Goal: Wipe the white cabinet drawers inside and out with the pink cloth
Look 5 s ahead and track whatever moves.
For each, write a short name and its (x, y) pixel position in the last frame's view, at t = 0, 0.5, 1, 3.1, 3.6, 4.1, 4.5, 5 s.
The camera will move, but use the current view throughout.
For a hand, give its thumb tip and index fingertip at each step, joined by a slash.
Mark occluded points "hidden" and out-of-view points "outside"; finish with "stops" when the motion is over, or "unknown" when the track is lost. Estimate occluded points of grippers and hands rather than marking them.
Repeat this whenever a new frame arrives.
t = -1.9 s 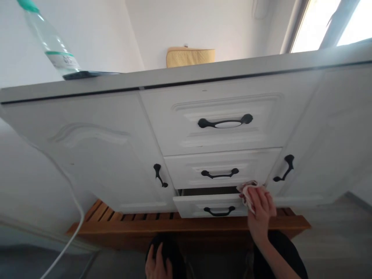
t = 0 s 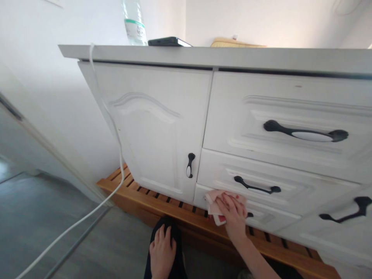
pink cloth: (218, 205) (195, 204) (218, 210) (279, 260) (270, 268) outside (258, 275) (253, 277)
right hand: (224, 208)/(216, 199) (188, 206)/(186, 198) (224, 212)/(214, 206) (286, 270)/(279, 258) unknown

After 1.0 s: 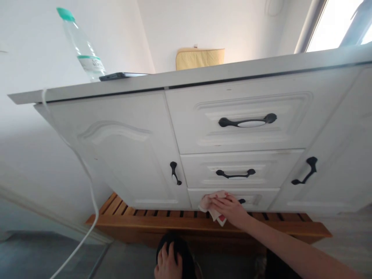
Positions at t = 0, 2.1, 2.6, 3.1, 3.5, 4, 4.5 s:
pink cloth: (214, 207) (278, 234) (270, 244) (257, 259) (258, 254) (256, 258) (263, 250)
right hand: (220, 207)/(210, 205) (286, 241)/(278, 232) unknown

